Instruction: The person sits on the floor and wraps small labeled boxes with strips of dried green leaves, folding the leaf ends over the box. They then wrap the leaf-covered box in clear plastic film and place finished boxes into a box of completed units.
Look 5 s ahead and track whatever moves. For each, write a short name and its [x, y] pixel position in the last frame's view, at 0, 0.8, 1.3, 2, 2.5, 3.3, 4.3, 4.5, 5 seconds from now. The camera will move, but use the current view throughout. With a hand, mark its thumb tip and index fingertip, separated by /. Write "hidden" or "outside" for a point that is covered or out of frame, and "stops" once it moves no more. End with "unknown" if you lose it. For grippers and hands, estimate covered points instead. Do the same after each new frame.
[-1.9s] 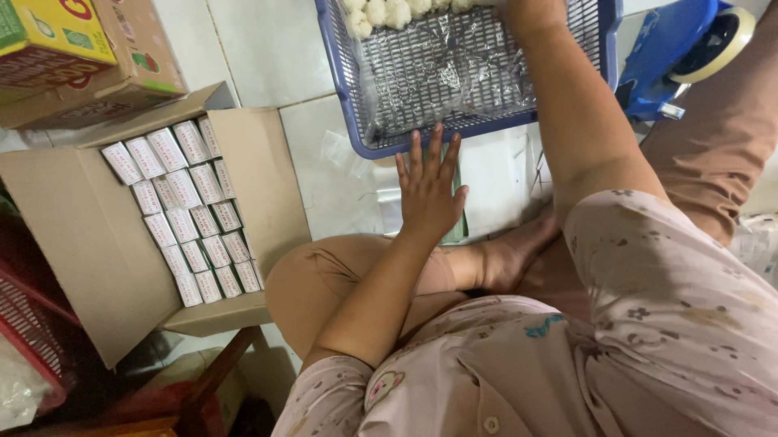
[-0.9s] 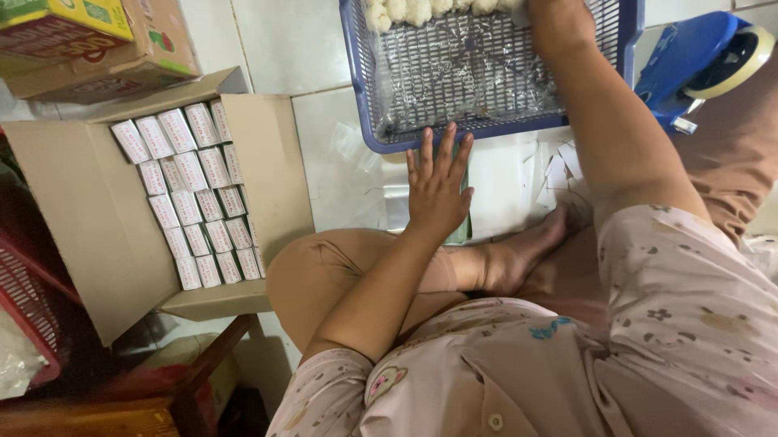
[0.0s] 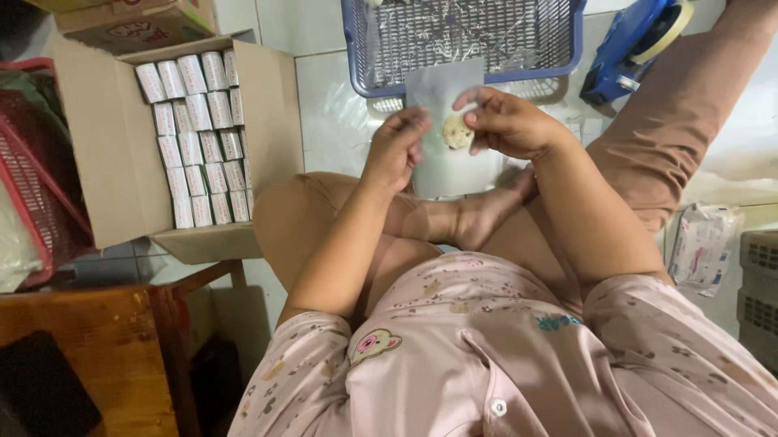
pale sticky rice ball: [457, 131] [451, 146] [456, 136] [475, 159] [477, 163] [453, 160] [469, 159] stops
translucent white wrapping sheet: [446, 125] [453, 142] [458, 153] [475, 148] [471, 150] [450, 159] [471, 157] stops
green leaf strip: [434, 133] [434, 133] [434, 133] [434, 133] [434, 133] [434, 133] [434, 133] [451, 142] [445, 139]
left hand: [420, 116]/[422, 110] [428, 123]/[449, 108] [444, 136]/[454, 113] [439, 157]/[472, 139] [471, 166]/[472, 151] [442, 157]/[455, 145] [418, 143]/[389, 121] [429, 151]/[393, 114] [412, 134]/[393, 125]
right hand: [471, 116]/[459, 106] [447, 157]/[463, 136] [488, 166]/[490, 130] [491, 123]/[495, 121] [488, 130]/[500, 105] [474, 176]/[467, 164] [474, 163]/[479, 150] stops

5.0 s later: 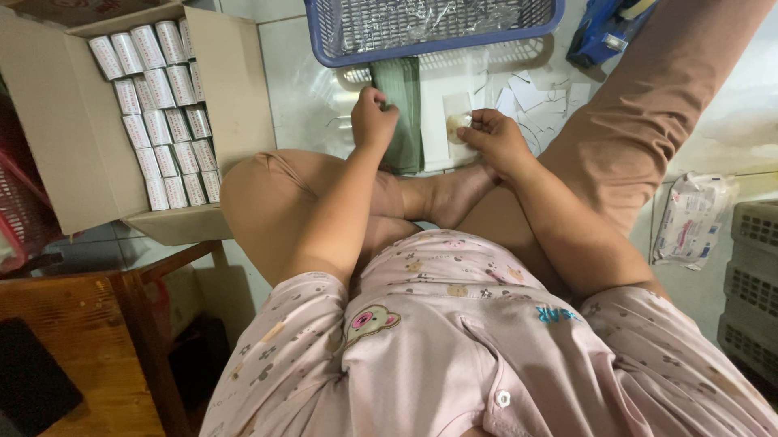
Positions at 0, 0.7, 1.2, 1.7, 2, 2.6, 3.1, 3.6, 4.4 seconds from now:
pale sticky rice ball: [458, 126] [440, 101] [428, 118] [430, 128] [437, 129] hidden hidden hidden hidden
translucent white wrapping sheet: [459, 125] [440, 99] [428, 116] [429, 122] [437, 127] hidden hidden hidden hidden
green leaf strip: [399, 109] [404, 130] [384, 143] [367, 170] [382, 148] [401, 167] [393, 165] [376, 178] [382, 157]
left hand: [396, 103]/[376, 93] [435, 112]/[440, 96] [433, 117]/[436, 105] [428, 120]/[436, 115] [438, 133]/[444, 124] [449, 154]/[452, 144] [443, 139]/[451, 142] [438, 140]/[449, 131] [430, 146]/[439, 112]
right hand: [462, 130]/[465, 117] [448, 113]/[451, 92] [447, 125]/[454, 94] [442, 161]/[411, 154] [443, 165]/[432, 145] [456, 137]/[462, 121] [459, 136]/[465, 133] [447, 140]/[443, 127] [455, 142]/[457, 104]

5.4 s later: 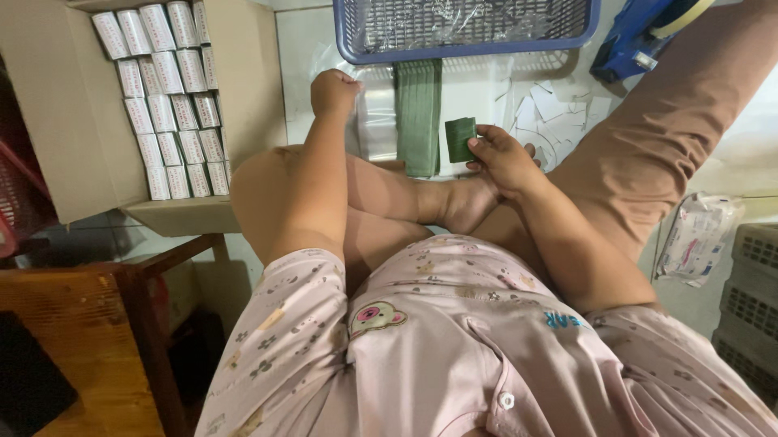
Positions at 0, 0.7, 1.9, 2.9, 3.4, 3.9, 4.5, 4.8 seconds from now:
green leaf strip: [461, 140] [435, 129] [456, 119] [461, 118] [455, 124] [448, 129] [423, 123] [424, 124]
clear plastic film: [376, 114] [422, 113] [377, 104] [451, 115] [454, 122] [448, 127] [423, 123] [425, 124]
left hand: [365, 83]/[355, 81] [418, 136]/[413, 135] [402, 148]/[396, 141] [438, 117]/[436, 110] [446, 128]/[441, 108] [446, 139]/[443, 110] [425, 125]/[401, 95] [425, 126]/[405, 96]
right hand: [472, 140]/[467, 130] [445, 129]/[443, 121] [470, 122]/[467, 114] [474, 122]/[470, 111] [473, 128]/[466, 114] [463, 135]/[460, 120] [529, 103]/[534, 93] [539, 105]/[551, 94]

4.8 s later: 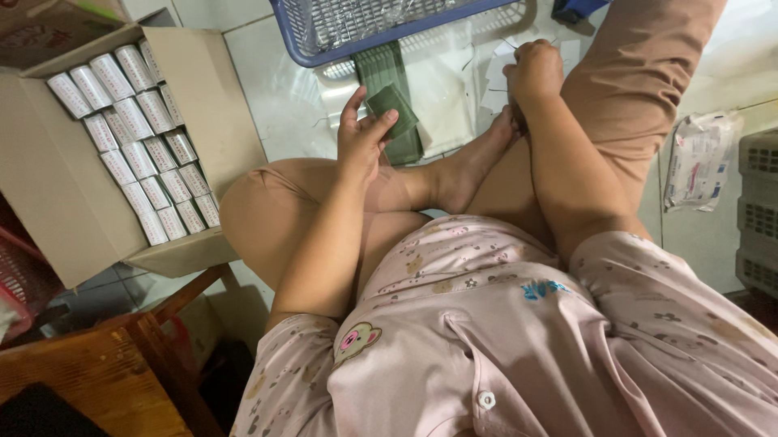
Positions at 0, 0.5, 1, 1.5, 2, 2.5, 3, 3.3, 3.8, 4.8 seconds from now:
green leaf strip: [391, 113] [392, 105] [400, 99] [401, 99] [401, 96] [399, 110] [405, 122] [436, 174] [399, 123] [399, 124]
clear plastic film: [391, 113] [392, 105] [400, 99] [402, 98] [401, 97] [400, 112] [405, 123] [436, 175] [399, 124] [399, 125]
white paper label with red print: hidden [500, 73] [424, 86] [410, 97] [404, 98] [408, 122] [406, 128] [434, 182] [405, 132] [403, 131]
left hand: [391, 115]/[366, 89] [392, 109]/[366, 83] [398, 105]/[371, 71] [406, 105]/[369, 65] [404, 104]/[370, 66] [408, 117]/[397, 87] [409, 121]/[402, 109] [440, 172]/[440, 156] [403, 122]/[394, 111] [392, 116]/[395, 112]
right hand: [504, 65]/[514, 51] [503, 47]/[506, 42] [438, 85]/[443, 86] [420, 94]/[425, 88] [418, 101]/[424, 97] [420, 107]/[408, 98] [464, 73]/[431, 73] [422, 62]/[414, 83] [418, 101]/[413, 96] [408, 138]/[418, 89]

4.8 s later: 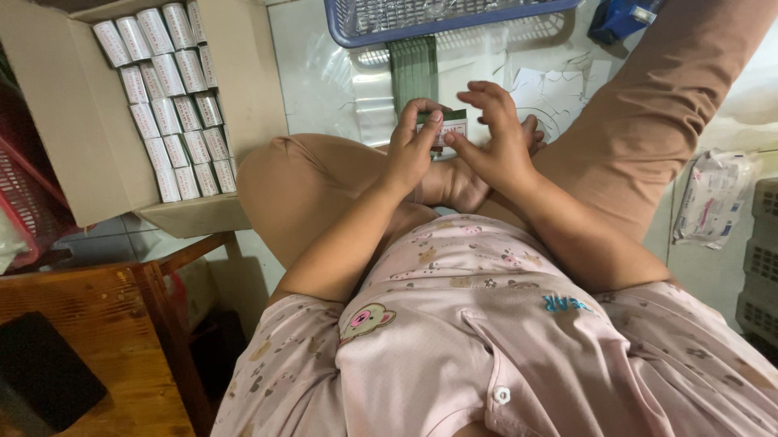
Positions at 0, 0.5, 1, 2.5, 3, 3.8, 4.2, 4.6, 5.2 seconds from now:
green leaf strip: [442, 124] [444, 123] [436, 124] [436, 114] stops
clear plastic film: [442, 125] [444, 123] [436, 125] [436, 114] stops
left hand: [437, 115]/[440, 112] [442, 122]/[441, 111] [431, 115]/[436, 109] [435, 114]/[432, 103] [438, 117]/[431, 104] [435, 118]/[429, 102] stops
right hand: [449, 138]/[469, 92] [448, 133]/[454, 108] [452, 156]/[438, 136] [437, 139]/[446, 89] [442, 138]/[435, 97] outside/[636, 5] outside [603, 15]/[611, 17] [455, 118]/[474, 49]

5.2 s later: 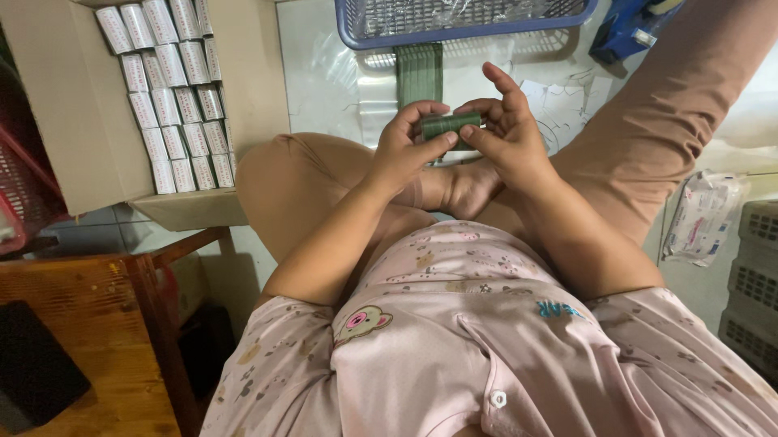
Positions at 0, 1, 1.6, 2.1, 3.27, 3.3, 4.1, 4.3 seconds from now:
green leaf strip: [450, 125] [446, 123] [451, 122] [463, 147] [469, 145] [470, 144] [418, 118] [416, 136]
clear plastic film: [450, 125] [446, 122] [451, 122] [463, 147] [469, 145] [470, 144] [418, 118] [416, 136]
white paper label with red print: hidden [449, 108] hidden hidden [470, 148] [470, 148] [412, 124] [411, 143]
left hand: [450, 136]/[445, 111] [446, 135]/[444, 115] [449, 138]/[446, 111] [456, 157]/[454, 125] [461, 177]/[474, 119] [462, 177]/[475, 118] [433, 148]/[415, 97] [424, 159]/[407, 111]
right hand: [467, 132]/[488, 67] [472, 130]/[489, 87] [461, 123]/[481, 95] [475, 165]/[476, 127] [479, 174]/[517, 121] [478, 172]/[514, 123] [480, 165]/[496, 116] [440, 171]/[452, 107]

